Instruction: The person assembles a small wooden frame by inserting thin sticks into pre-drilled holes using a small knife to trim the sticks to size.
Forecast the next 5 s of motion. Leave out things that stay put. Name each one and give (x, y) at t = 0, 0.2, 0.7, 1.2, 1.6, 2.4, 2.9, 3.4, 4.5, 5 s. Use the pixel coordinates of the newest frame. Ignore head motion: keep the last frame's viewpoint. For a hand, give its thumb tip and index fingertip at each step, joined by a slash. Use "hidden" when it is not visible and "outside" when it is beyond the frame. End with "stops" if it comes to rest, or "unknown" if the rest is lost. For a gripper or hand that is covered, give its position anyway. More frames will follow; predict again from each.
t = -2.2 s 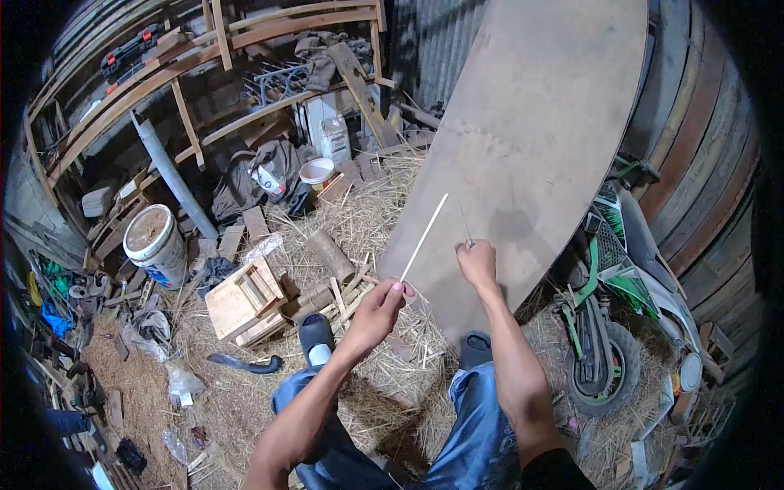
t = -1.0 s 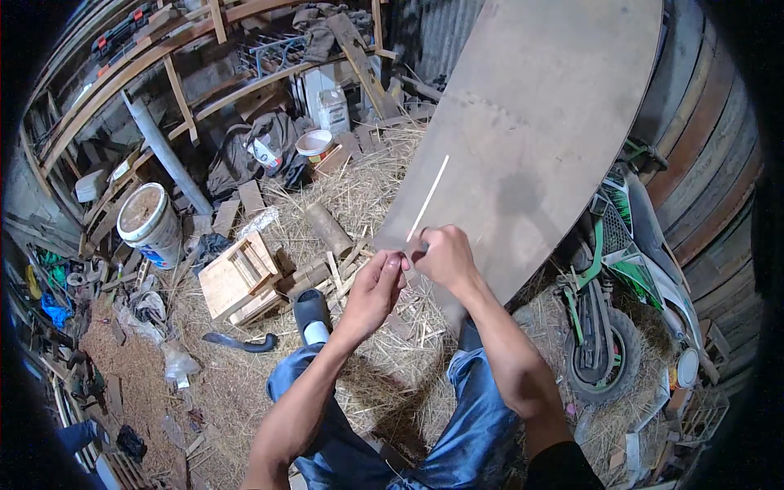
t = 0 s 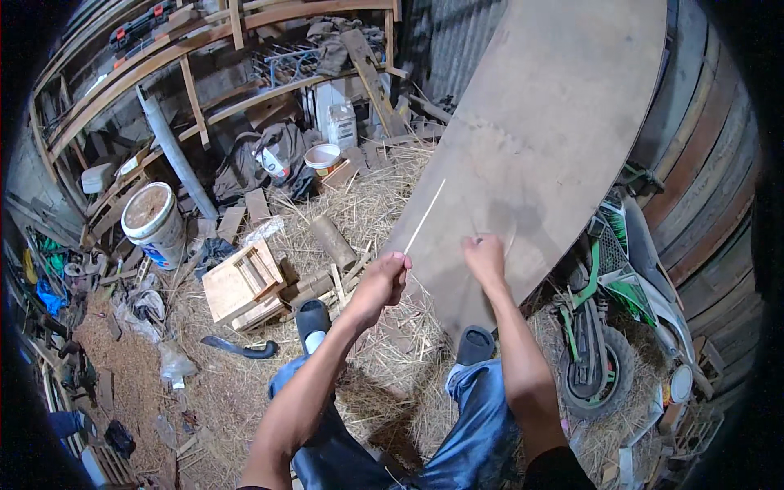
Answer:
thin pale wooden stick: (424, 218) (422, 209) (375, 207) (402, 209) (377, 219) (413, 207) (422, 208) (427, 223) (434, 221) (442, 231)
small black-handled knife: (475, 230) (431, 242) (414, 246) (413, 249) (417, 244) (407, 245) (445, 216) (446, 217) (439, 236) (419, 257)
left hand: (400, 253)/(407, 268) (399, 245)/(408, 256) (368, 240)/(378, 242) (378, 242)/(385, 238) (369, 240)/(369, 239) (397, 237)/(404, 237) (398, 239)/(406, 239) (404, 249)/(412, 253) (414, 254)/(414, 257) (414, 261)/(413, 267)
right hand: (467, 241)/(470, 249) (434, 253)/(442, 259) (422, 261)/(424, 250) (425, 255)/(425, 253) (424, 249)/(425, 248) (419, 250)/(420, 247) (440, 229)/(440, 223) (456, 223)/(458, 222) (456, 243)/(459, 242) (441, 261)/(439, 256)

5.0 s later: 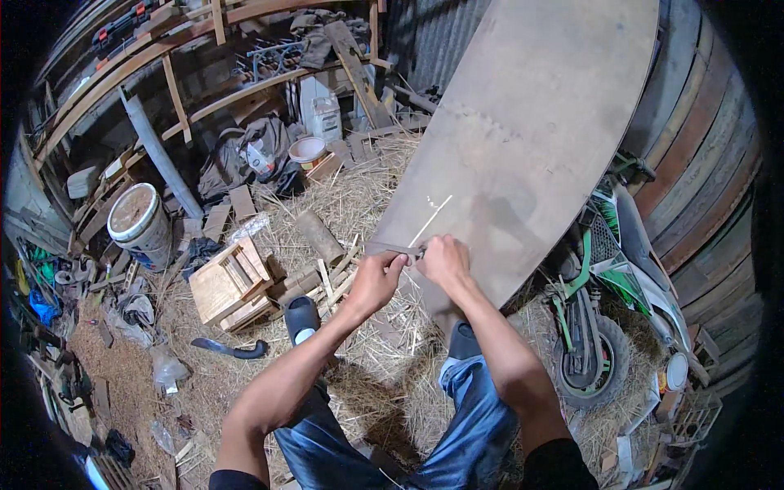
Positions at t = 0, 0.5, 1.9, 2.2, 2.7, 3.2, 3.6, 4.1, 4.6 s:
thin pale wooden stick: (429, 223) (422, 228) (423, 221) (425, 229) (407, 218) (420, 217) (447, 251) (416, 223) (412, 209)
small black-handled knife: (405, 250) (444, 224) (430, 219) (443, 217) (390, 251) (408, 231) (478, 227) (434, 226) (393, 245)
left hand: (401, 255)/(400, 261) (403, 258)/(403, 265) (405, 255)/(407, 268) (408, 256)/(409, 267) (393, 255)/(399, 260) (403, 253)/(403, 263) (411, 281)/(413, 287) (396, 258)/(403, 266) (394, 246)/(397, 252)
right hand: (428, 253)/(427, 248) (455, 243)/(458, 244) (455, 229)/(457, 231) (462, 236)/(466, 236) (411, 258)/(417, 257) (437, 236)/(440, 236) (475, 244)/(477, 244) (437, 238)/(446, 242) (414, 244)/(418, 247)

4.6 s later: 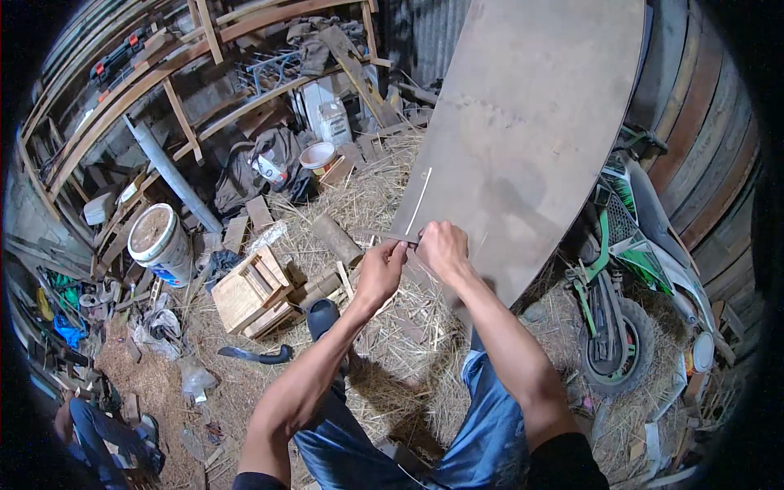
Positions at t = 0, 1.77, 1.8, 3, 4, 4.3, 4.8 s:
thin pale wooden stick: (418, 205) (449, 227) (441, 219) (417, 196) (396, 213) (415, 206) (393, 209)
small black-handled knife: (404, 241) (495, 209) (492, 212) (422, 224) (418, 223) (405, 230) (468, 204)
left hand: (403, 243)/(407, 248) (425, 266)/(429, 278) (419, 260)/(424, 272) (406, 224)/(414, 222) (393, 249)/(402, 248) (401, 233)/(405, 243) (381, 240)/(388, 242)
right hand: (425, 239)/(429, 241) (487, 225)/(492, 228) (489, 226)/(495, 230) (441, 231)/(445, 231) (429, 228)/(426, 227) (422, 235)/(418, 228) (468, 218)/(463, 223)

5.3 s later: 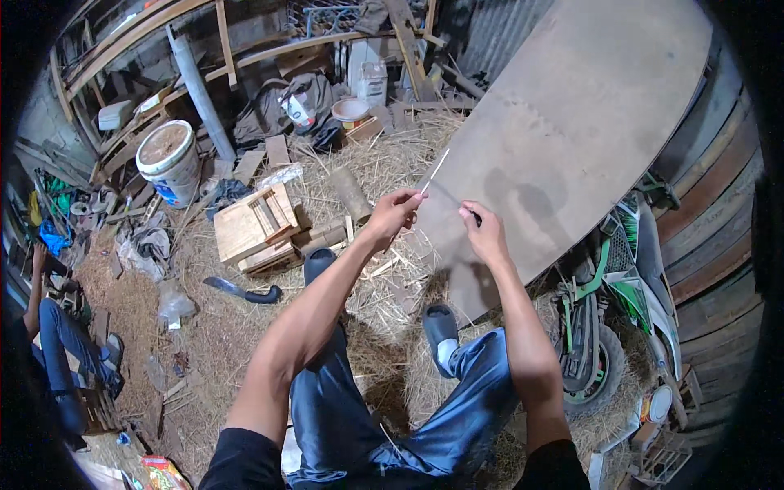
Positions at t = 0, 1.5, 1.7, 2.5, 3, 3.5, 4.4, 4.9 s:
thin pale wooden stick: (435, 171) (455, 175) (453, 177) (443, 202) (435, 176) (433, 182) (453, 173) (456, 191)
small black-handled knife: (458, 203) (458, 190) (452, 192) (437, 204) (423, 197) (419, 200) (444, 189) (434, 198)
left hand: (422, 197)/(426, 197) (430, 196)/(433, 193) (429, 195)/(433, 193) (420, 213)/(418, 211) (414, 193)/(413, 198) (410, 197)/(408, 200) (419, 194)/(421, 189) (428, 207)/(428, 202)
right hand: (464, 210)/(465, 205) (462, 199)/(460, 192) (458, 198)/(457, 194) (443, 209)/(443, 210) (431, 204)/(431, 203) (429, 209)/(430, 206) (444, 193)/(443, 189) (440, 205)/(442, 204)

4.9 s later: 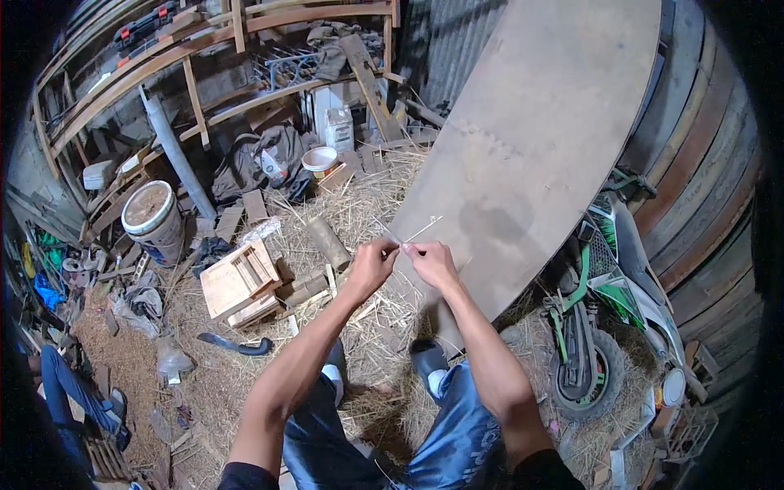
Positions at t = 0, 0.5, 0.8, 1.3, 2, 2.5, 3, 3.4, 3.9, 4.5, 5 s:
thin pale wooden stick: (420, 232) (426, 214) (421, 218) (405, 225) (397, 230) (377, 226) (399, 216) (409, 223) (407, 232) (405, 229) (411, 233)
small black-handled knife: (399, 241) (408, 229) (418, 225) (410, 217) (421, 227) (454, 219) (384, 240) (388, 240) (460, 221) (404, 228) (412, 231)
left hand: (394, 250)/(395, 245) (403, 238)/(400, 234) (394, 239)/(394, 235) (375, 248)/(380, 242) (369, 248)/(370, 245) (350, 248)/(351, 243) (375, 242)/(373, 238) (382, 249)/(380, 247) (381, 253)/(377, 251) (377, 250)/(378, 246) (375, 258)/(379, 252)
right hand: (406, 247)/(409, 245) (418, 237)/(420, 234) (420, 230)/(422, 226) (422, 223)/(423, 221) (423, 231)/(425, 228) (451, 230)/(451, 229) (397, 244)/(401, 247) (399, 243)/(398, 241) (458, 228)/(460, 236) (412, 232)/(417, 239) (417, 235)/(417, 237)

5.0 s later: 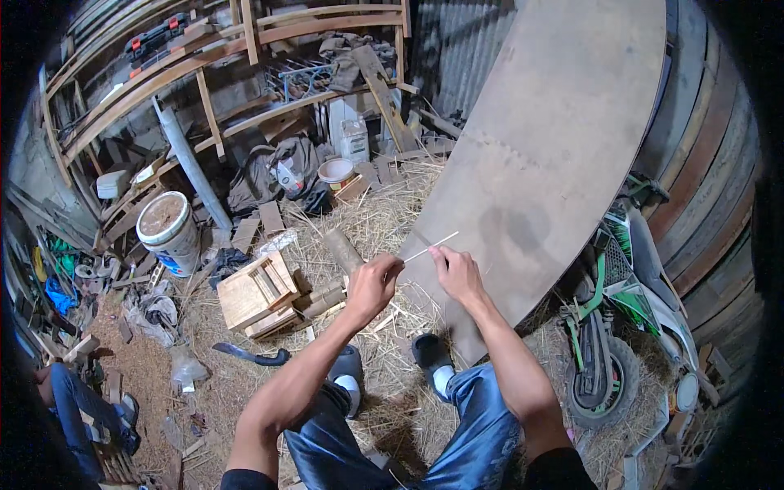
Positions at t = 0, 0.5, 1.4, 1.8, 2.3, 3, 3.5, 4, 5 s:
thin pale wooden stick: (430, 247) (429, 253) (420, 250) (423, 250) (421, 258) (420, 257) (415, 257) (394, 250) (412, 256)
small black-handled knife: (430, 245) (472, 229) (419, 246) (423, 247) (447, 248) (425, 251) (434, 250) (470, 241) (469, 247)
left hand: (395, 273)/(398, 266) (386, 275)/(387, 271) (396, 270)/(396, 270) (398, 272)/(398, 273) (395, 277)/(394, 275) (393, 276)/(392, 275) (389, 278)/(388, 279) (372, 273)/(371, 271) (386, 277)/(384, 275)
right hand: (435, 249)/(435, 251) (474, 242)/(473, 249) (424, 252)/(430, 260) (433, 249)/(434, 253) (455, 242)/(455, 249) (431, 255)/(435, 260) (441, 255)/(447, 263) (472, 247)/(474, 253) (474, 254)/(475, 259)

